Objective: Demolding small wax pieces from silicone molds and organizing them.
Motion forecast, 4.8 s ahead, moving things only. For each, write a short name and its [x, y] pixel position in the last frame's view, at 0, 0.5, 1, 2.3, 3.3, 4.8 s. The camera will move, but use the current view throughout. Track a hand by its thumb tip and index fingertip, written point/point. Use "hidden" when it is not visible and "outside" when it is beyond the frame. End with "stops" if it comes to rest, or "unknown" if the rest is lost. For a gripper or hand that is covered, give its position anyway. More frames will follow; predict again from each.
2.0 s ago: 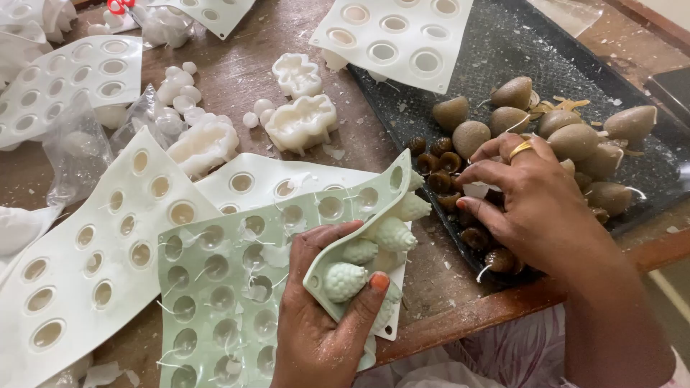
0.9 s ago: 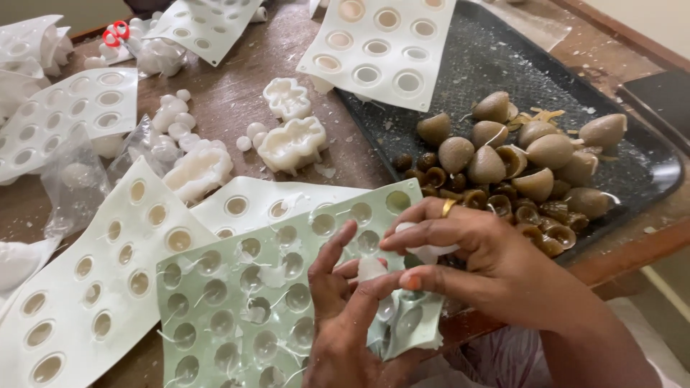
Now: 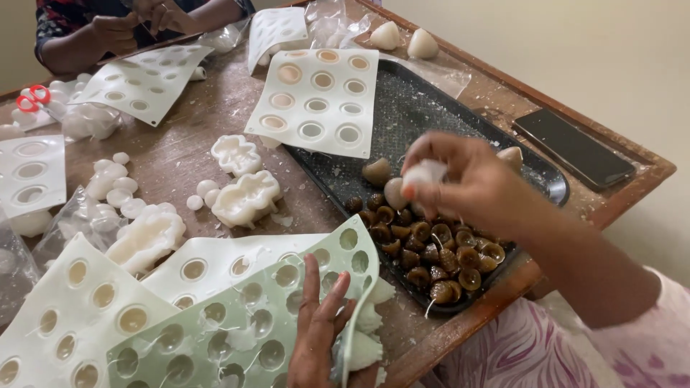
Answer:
green silicone berry mold: [253, 329] [243, 326] [241, 330] [247, 329] [251, 332] [264, 341]
black plastic tray: [420, 172] [420, 172] [420, 172] [420, 172] [420, 172] [424, 188]
pile of brown wax pieces: [437, 226] [437, 226] [441, 184] [453, 157] [473, 164] [463, 169]
handful of white wax berries: [424, 178] [399, 255] [396, 235] hidden hidden [586, 209]
left hand: [381, 346]/[342, 277] [258, 319]/[254, 290] [268, 319]/[261, 292] [290, 326]/[280, 297] [289, 321]/[285, 290] [335, 197]/[287, 179]
right hand: [411, 198]/[412, 185] [393, 278]/[380, 266] [416, 241]/[394, 235] [401, 187]/[383, 176] [356, 198]/[345, 191] [556, 189]/[557, 199]

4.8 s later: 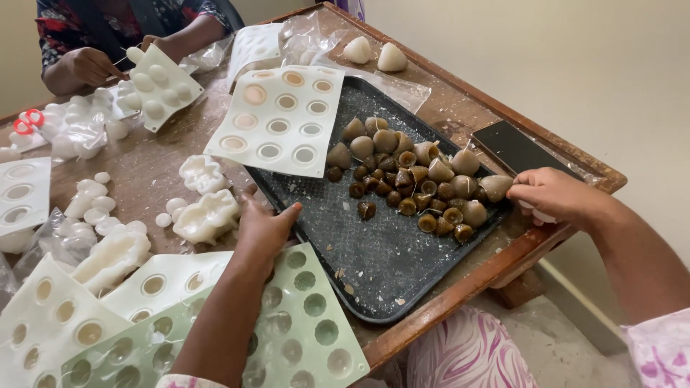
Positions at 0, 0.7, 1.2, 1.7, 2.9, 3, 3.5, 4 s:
green silicone berry mold: [232, 334] [232, 334] [232, 334] [232, 334] [232, 334] [232, 334] [246, 325] [236, 345]
black plastic tray: [377, 194] [235, 151] [269, 160] [367, 178] [368, 188] stops
white silicone mold with peach-tinted cavities: [280, 119] [104, 101] [151, 101] [273, 117] [273, 126] stops
pile of brown wax pieces: [415, 176] [276, 116] [308, 129] [408, 150] [416, 159] stops
handful of white wax berries: [537, 212] [427, 142] [414, 187] [504, 197] [376, 266] stops
left hand: [296, 204]/[255, 187] [168, 185]/[162, 172] [192, 185]/[191, 173] [302, 208]/[302, 217] [225, 332]/[216, 300] [218, 336]/[210, 306] [263, 350]/[250, 312] outside/[295, 331]
right hand: [511, 194]/[514, 203] [414, 114]/[403, 119] [402, 151]/[389, 169] [491, 173]/[489, 178] [408, 227]/[396, 215] [379, 254]/[380, 258] [313, 260]/[318, 240] [332, 278]/[329, 264]

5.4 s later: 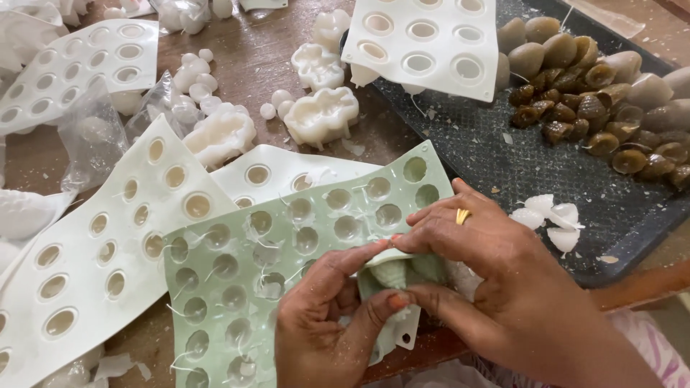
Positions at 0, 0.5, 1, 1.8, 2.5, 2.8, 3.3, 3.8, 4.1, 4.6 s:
green silicone berry mold: [307, 264] [307, 267] [311, 262] [324, 265] [324, 269] [317, 263] [315, 264] [311, 264] [310, 261] [285, 255]
round steel plate: hidden hidden hidden hidden hidden hidden hidden outside [656, 173] [506, 95]
white wax berry: hidden [359, 258] [382, 257] [513, 179] hidden hidden hidden hidden hidden hidden
left hand: [402, 299]/[388, 245] [373, 288]/[355, 244] [381, 287]/[389, 250] [422, 311]/[439, 262] [418, 320]/[441, 292] [436, 324]/[420, 266] [426, 304]/[437, 288] [423, 305]/[438, 280] [421, 301]/[437, 279] [311, 267]/[322, 252]
right hand: [409, 296]/[397, 252] [388, 286]/[391, 270] [399, 297]/[392, 228] [516, 206]/[511, 170] [530, 275]/[499, 214] [471, 278]/[454, 243] outside outside [580, 273]/[580, 240] [487, 204]/[476, 190]

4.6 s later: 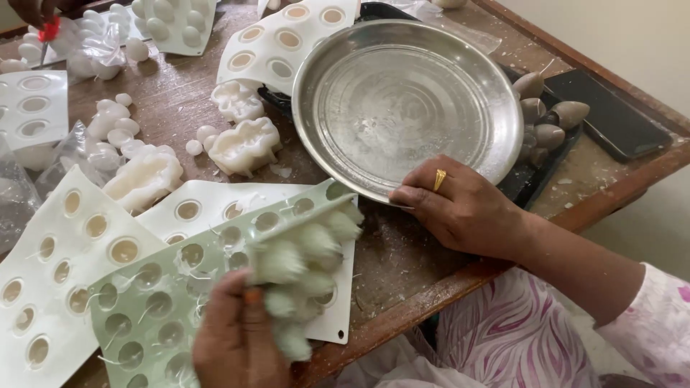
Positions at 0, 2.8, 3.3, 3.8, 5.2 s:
green silicone berry mold: [232, 282] hidden [182, 266] [235, 263] [224, 251]
round steel plate: [405, 110] [402, 124] [399, 176] [396, 133] [380, 120]
tan cone-shaped wax piece: hidden hidden [413, 108] [382, 68] hidden
right hand: [406, 203]/[395, 192] [477, 193]/[489, 184] [489, 230]/[498, 220] [498, 171]/[468, 158] [459, 235]/[469, 189]

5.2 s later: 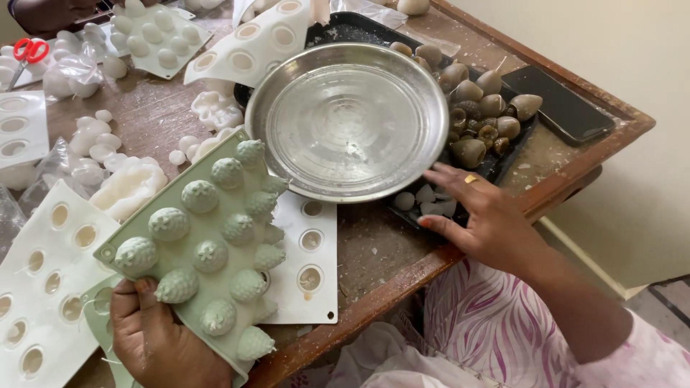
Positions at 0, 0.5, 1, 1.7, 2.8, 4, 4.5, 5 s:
green silicone berry mold: [199, 253] [205, 255] [205, 256] [220, 271] [239, 284] [225, 278] [225, 274] [230, 274]
round steel plate: [346, 122] [346, 122] [346, 122] [364, 96] [379, 107] stops
handful of white wax berries: [425, 202] [394, 169] [362, 136] [384, 112] [401, 134] stops
left hand: [141, 279]/[150, 257] [141, 280]/[157, 262] [144, 280]/[155, 262] [199, 265]/[212, 259] [343, 314]/[304, 247] [323, 293]/[306, 271] [311, 275]/[290, 265] [314, 277]/[283, 274]
right hand: [423, 221]/[430, 178] [391, 233]/[411, 208] [350, 165]/[353, 123] [397, 172]/[388, 163] [348, 273]/[343, 241] [331, 290]/[320, 258] [327, 277]/[316, 245] [328, 276]/[324, 257]

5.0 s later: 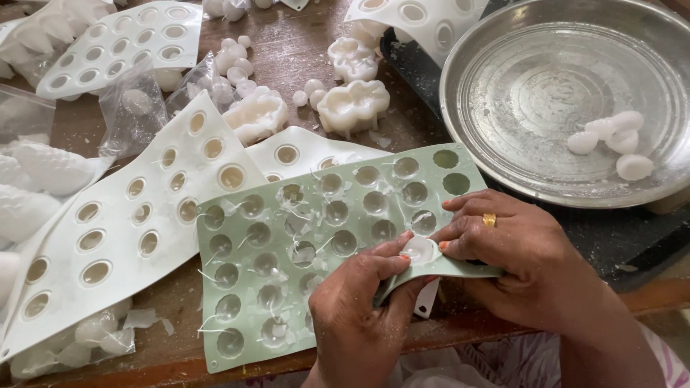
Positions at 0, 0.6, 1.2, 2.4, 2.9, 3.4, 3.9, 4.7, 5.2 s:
white wax berry: [423, 222] [425, 224] [425, 222] [441, 245] [439, 245] hidden hidden hidden [399, 242]
left hand: [429, 276]/[399, 263] [421, 273]/[403, 263] [425, 280]/[413, 267] [446, 279]/[415, 244] [439, 289]/[459, 260] [467, 342]/[429, 297] [419, 308]/[419, 276] [399, 291]/[413, 244] [394, 290]/[406, 247]
right hand: [444, 280]/[450, 259] [438, 283]/[453, 266] [461, 308]/[446, 259] [496, 325]/[470, 227] [496, 300]/[450, 245] [453, 305]/[424, 218] [455, 313]/[431, 250] [434, 283]/[431, 241] [436, 290]/[440, 252]

